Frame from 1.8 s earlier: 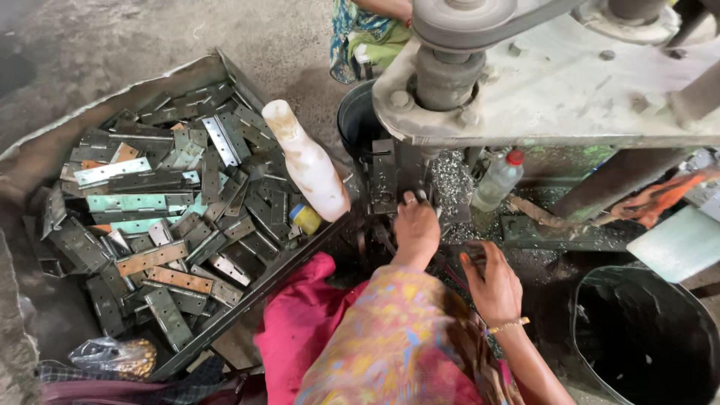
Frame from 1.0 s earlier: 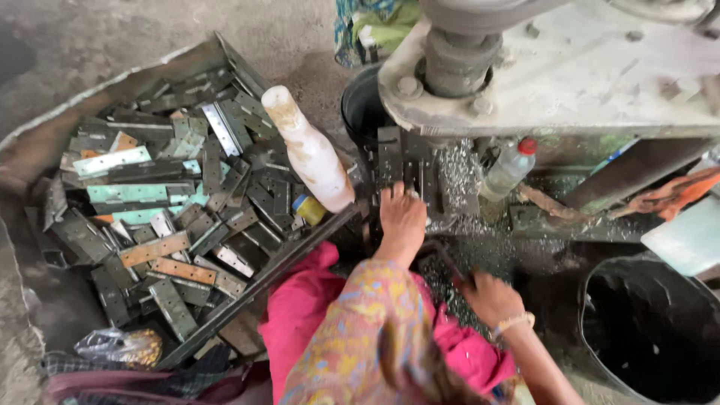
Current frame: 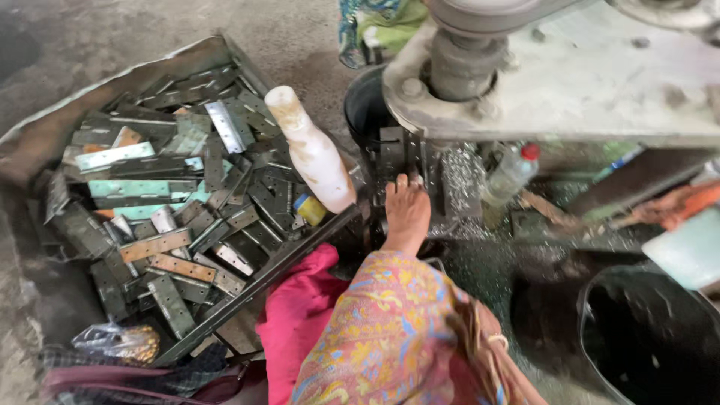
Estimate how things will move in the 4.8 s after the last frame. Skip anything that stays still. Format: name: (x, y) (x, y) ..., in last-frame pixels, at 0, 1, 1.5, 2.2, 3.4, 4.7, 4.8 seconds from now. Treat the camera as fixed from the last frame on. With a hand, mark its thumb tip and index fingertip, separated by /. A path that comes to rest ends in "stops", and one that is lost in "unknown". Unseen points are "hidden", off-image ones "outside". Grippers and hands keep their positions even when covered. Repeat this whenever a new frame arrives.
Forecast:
steel hinge with rusty patch: hidden hidden (224, 186) (409, 216) (416, 169) (420, 161) (434, 195)
bent metal drill press lever: (441, 270) (451, 268) (445, 261) (449, 265) (453, 277) (459, 267) (470, 269)
left hand: (424, 195)/(423, 194) (235, 225)/(222, 211) (232, 216)/(230, 213) (394, 198)/(391, 184) (428, 205)/(419, 196) (432, 203)/(423, 181) (435, 233)/(424, 206)
right hand: (456, 295)/(461, 297) (459, 251)/(473, 246) (454, 249)/(465, 242) (463, 260)/(473, 256) (461, 292)/(462, 299) (476, 272)/(489, 258) (485, 254)/(493, 244)

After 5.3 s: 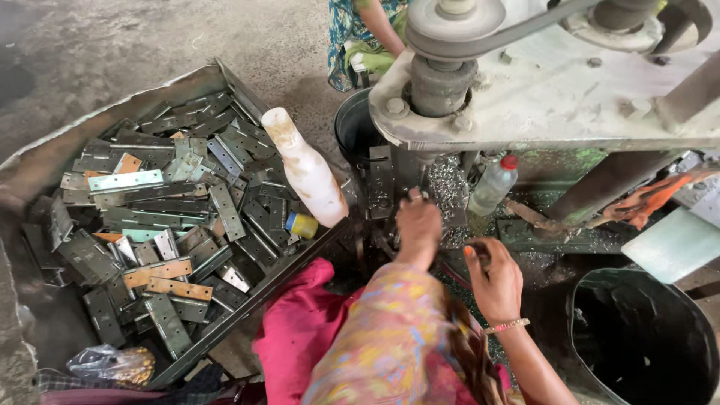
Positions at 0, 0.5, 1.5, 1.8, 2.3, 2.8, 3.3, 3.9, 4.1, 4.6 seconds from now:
steel hinge with rusty patch: (419, 194) (411, 193) (404, 181) (402, 170) (393, 168) (398, 153) (394, 156) hidden hidden hidden
grey steel hinge: (225, 210) (225, 210) (225, 210) (225, 210) (225, 210) (225, 210) (225, 210) (209, 198) (212, 203) (379, 244)
bent metal drill press lever: (452, 273) (444, 279) (445, 289) (441, 285) hidden hidden hidden (432, 260) (433, 265) (433, 257)
left hand: (428, 220)/(428, 209) (419, 222)/(413, 218) (411, 218)/(410, 219) (410, 208)/(411, 210) (400, 186)/(400, 186) (398, 184)/(399, 183) (398, 187)/(397, 183) (240, 222)/(213, 213) (239, 214)/(211, 209) (381, 250)/(368, 238)
right hand: (468, 247)/(474, 243) (450, 286)/(463, 284) (449, 303)/(454, 302) (447, 299)/(458, 304) (446, 294)/(450, 298) (460, 287)/(448, 294) (442, 297)/(445, 299) (445, 242)/(455, 239) (441, 245)/(451, 239) (428, 266)/(432, 229)

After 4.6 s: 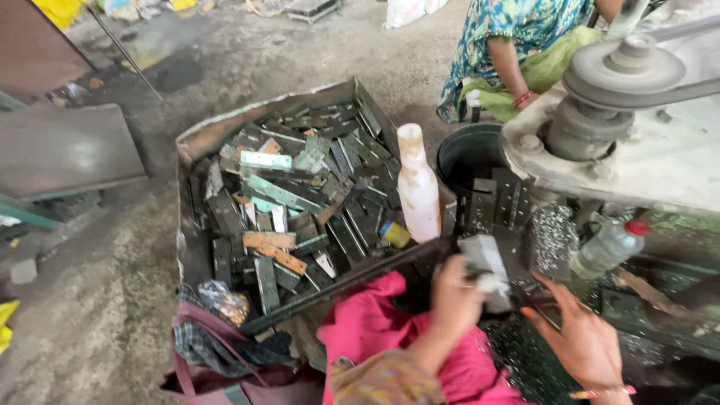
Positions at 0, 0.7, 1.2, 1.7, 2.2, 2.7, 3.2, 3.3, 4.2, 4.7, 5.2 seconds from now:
grey steel hinge: (486, 272) (511, 247) (518, 230) (518, 225) (517, 215) (517, 215) (510, 198) (511, 194) (535, 227) (515, 227) (519, 211)
bent metal drill press lever: (538, 304) (530, 314) (531, 342) (525, 341) (528, 332) (527, 340) (519, 326) (521, 326) (539, 325) (538, 324) (528, 323)
left hand: (485, 280)/(473, 263) (511, 260)/(496, 235) (516, 273)/(503, 259) (515, 270)/(507, 251) (521, 251)/(510, 240) (510, 253)/(506, 243) (503, 228)/(502, 224) (504, 221)/(503, 208) (538, 253)/(534, 246) (514, 264)/(506, 255) (509, 256)/(505, 246)
right hand: (530, 311)/(543, 276) (548, 314)/(564, 304) (528, 351)/(540, 357) (524, 360)/(537, 368) (524, 346)/(537, 360) (526, 353)/(537, 362) (529, 352)/(538, 355) (529, 348)/(537, 349) (558, 325)/(572, 316) (540, 343)/(555, 348) (531, 365)/(541, 373)

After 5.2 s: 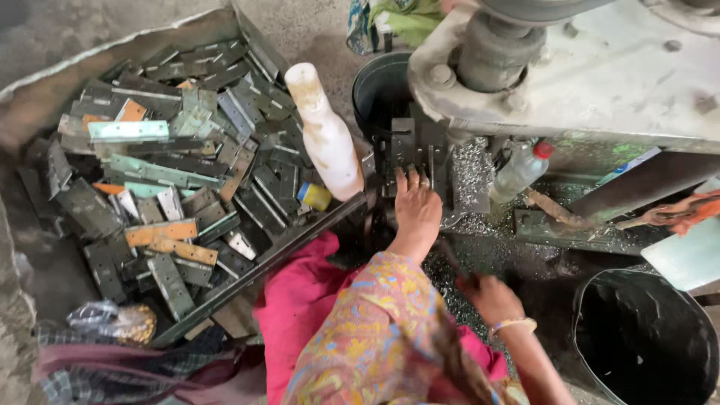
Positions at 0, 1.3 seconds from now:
bent metal drill press lever: (453, 261) (460, 278)
left hand: (427, 207)/(422, 196) (366, 217)/(359, 208)
right hand: (460, 300)/(469, 303) (467, 280)/(479, 268)

